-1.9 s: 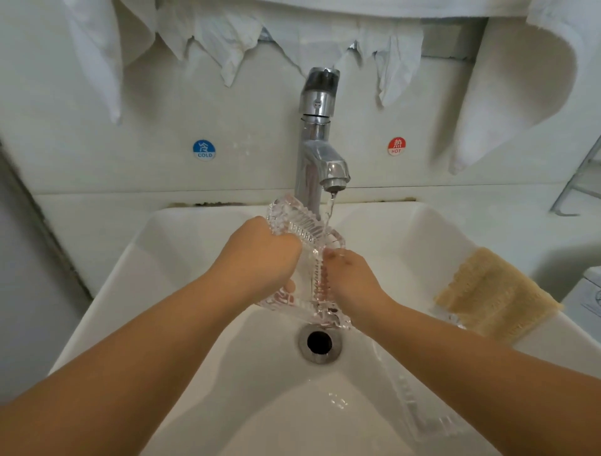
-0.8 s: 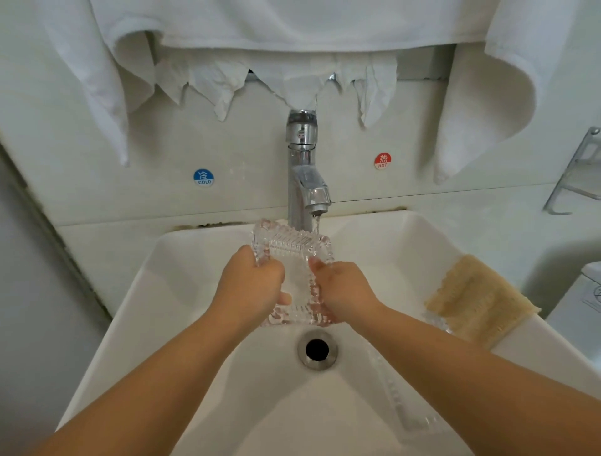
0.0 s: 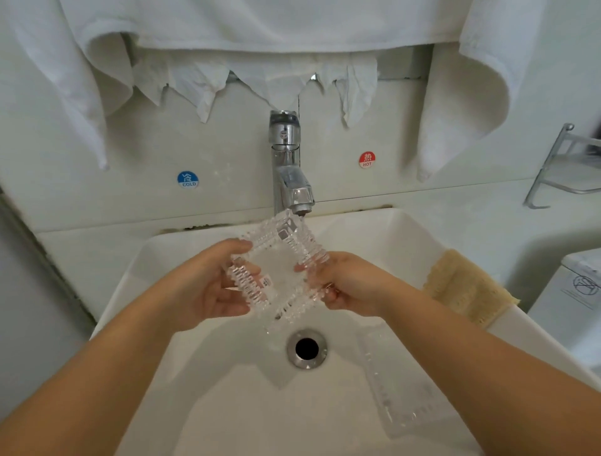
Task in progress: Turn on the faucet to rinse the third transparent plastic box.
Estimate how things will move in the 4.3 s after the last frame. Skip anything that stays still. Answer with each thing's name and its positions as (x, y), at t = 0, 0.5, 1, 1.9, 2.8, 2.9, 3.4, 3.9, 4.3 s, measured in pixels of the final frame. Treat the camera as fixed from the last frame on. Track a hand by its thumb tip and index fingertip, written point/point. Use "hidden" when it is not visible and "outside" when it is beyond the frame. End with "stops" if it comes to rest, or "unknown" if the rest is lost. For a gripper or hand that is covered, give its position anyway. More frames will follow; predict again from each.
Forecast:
small square clear ribbed box: (278, 266) (286, 280) (275, 267) (271, 259) (284, 264) (276, 263) (289, 268) (284, 305) (274, 286)
left hand: (261, 254)/(263, 274) (258, 280)/(262, 282) (245, 265)/(254, 264) (242, 262)/(253, 259) (260, 273)/(268, 268) (250, 268)/(258, 263) (269, 276)/(274, 270) (264, 283)/(264, 287) (241, 269)/(245, 275)
right hand: (307, 280)/(294, 273) (313, 265)/(316, 265) (297, 290)/(300, 267) (296, 265)/(300, 262) (307, 245)/(305, 282) (297, 266)/(294, 278) (311, 241)/(316, 281) (279, 255)/(314, 277) (295, 273)/(299, 278)

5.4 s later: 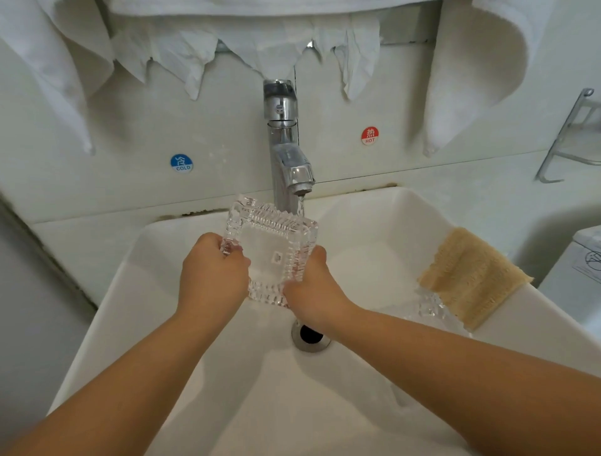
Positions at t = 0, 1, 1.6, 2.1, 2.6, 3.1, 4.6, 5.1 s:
small square clear ribbed box: (269, 252) (279, 246) (329, 250) (334, 249) (320, 258) (337, 255) (332, 238) (329, 256)
left hand: (232, 246)/(240, 250) (249, 247)/(256, 248) (289, 260)/(282, 275) (296, 263)/(296, 267) (283, 255)/(276, 264) (310, 273)/(317, 260) (311, 270)/(321, 268) (294, 237)/(291, 257)
right hand: (290, 278)/(296, 262) (302, 229)/(304, 249) (341, 214)/(352, 221) (348, 210)/(354, 216) (342, 243)/(344, 232) (361, 240)/(357, 244) (358, 214)/(357, 224) (353, 239)/(349, 240)

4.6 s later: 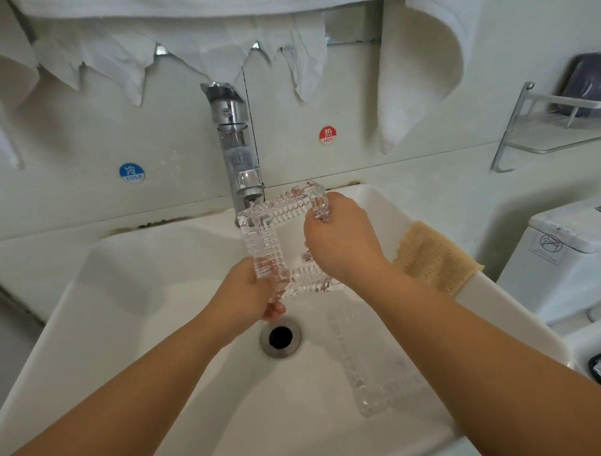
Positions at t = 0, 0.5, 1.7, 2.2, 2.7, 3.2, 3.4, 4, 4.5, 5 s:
small square clear ribbed box: (292, 241) (290, 258) (296, 259) (301, 263) (297, 272) (293, 286) (297, 284) (275, 256) (286, 264) (267, 275)
left hand: (275, 274)/(284, 271) (254, 242)/(253, 263) (272, 283)/(272, 291) (279, 300)/(292, 295) (272, 265)/(266, 308) (269, 252)/(259, 294) (267, 265)/(270, 292) (243, 233)/(248, 243) (275, 285)/(241, 218) (233, 239)/(244, 251)
right hand: (314, 215)/(314, 224) (312, 240)/(308, 241) (313, 215)/(314, 216) (312, 209)/(307, 217) (304, 220)/(300, 230) (304, 229)/(304, 238) (305, 229)/(302, 238) (307, 197)/(290, 242) (292, 247)/(287, 255) (254, 249)/(268, 255)

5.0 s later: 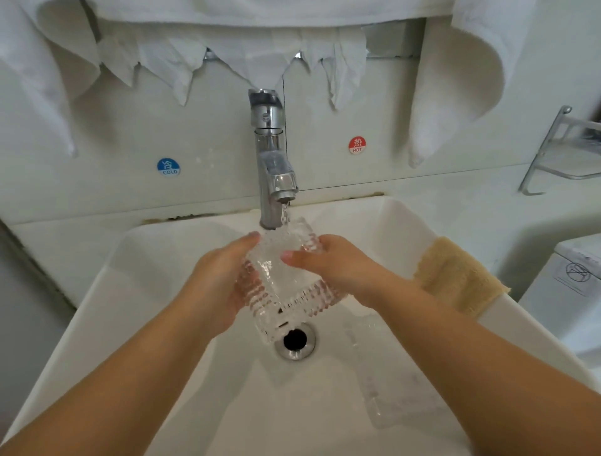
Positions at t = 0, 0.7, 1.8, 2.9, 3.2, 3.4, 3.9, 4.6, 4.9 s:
small square clear ribbed box: (289, 277) (286, 278) (296, 263) (280, 259) (289, 258) (276, 265) (269, 261) (275, 259) (262, 254)
left hand: (260, 239)/(269, 251) (259, 233)/(253, 243) (273, 223)/(278, 252) (271, 211)/(260, 258) (280, 233)/(278, 260) (268, 224)/(262, 256) (245, 216)/(239, 252) (251, 213)/(251, 255) (230, 221)/(248, 257)
right hand: (280, 250)/(291, 258) (284, 224)/(303, 262) (318, 212)/(313, 255) (315, 216)/(305, 239) (325, 216)/(308, 241) (294, 228)/(298, 243) (289, 210)/(285, 263) (303, 207)/(291, 255) (291, 228)/(273, 246)

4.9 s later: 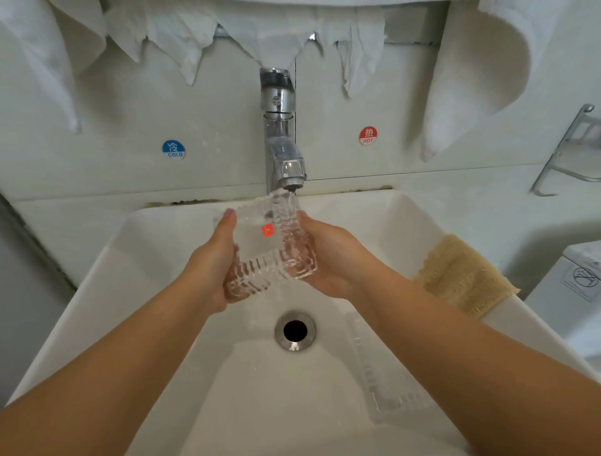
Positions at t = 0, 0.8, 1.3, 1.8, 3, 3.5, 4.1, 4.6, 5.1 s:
small square clear ribbed box: (266, 243) (262, 253) (279, 259) (275, 251) (269, 251) (277, 257) (264, 255) (280, 254) (297, 253)
left hand: (235, 207)/(251, 245) (238, 231)/(266, 259) (258, 227)/(265, 266) (242, 217)/(266, 251) (237, 216)/(264, 251) (247, 210)/(260, 248) (231, 214)/(242, 258) (248, 211)/(249, 245) (286, 197)/(266, 229)
right hand: (297, 217)/(278, 235) (278, 236)/(273, 245) (303, 215)/(280, 244) (284, 206)/(277, 237) (295, 223)/(276, 239) (293, 206)/(286, 249) (283, 214)/(261, 240) (315, 215)/(294, 242) (315, 195)/(322, 234)

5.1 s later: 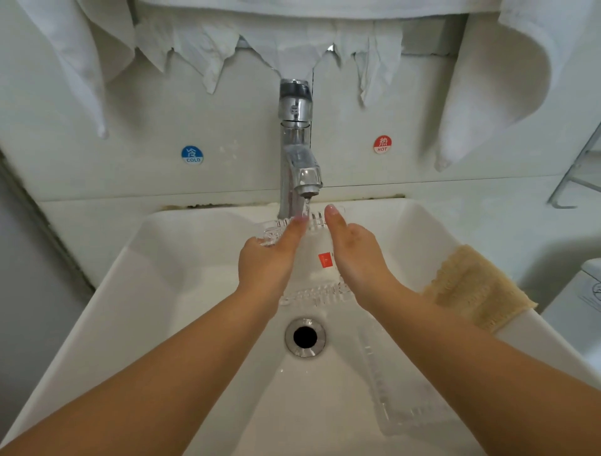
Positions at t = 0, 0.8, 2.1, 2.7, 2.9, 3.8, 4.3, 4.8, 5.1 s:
small square clear ribbed box: (310, 260) (291, 267) (299, 285) (313, 256) (305, 249) (291, 275) (293, 279) (292, 279) (289, 273)
left hand: (301, 204)/(279, 235) (249, 206)/(256, 238) (273, 203)/(282, 243) (290, 211)/(283, 229) (281, 223)/(296, 259) (276, 217)/(267, 262) (279, 212)/(279, 254) (275, 215)/(281, 258) (260, 210)/(257, 257)
right hand: (330, 202)/(336, 241) (293, 235)/(309, 237) (288, 220)/(289, 259) (329, 198)/(327, 244) (344, 201)/(314, 232) (288, 229)/(314, 256) (284, 218)/(328, 250) (283, 229)/(326, 248) (311, 249)/(298, 249)

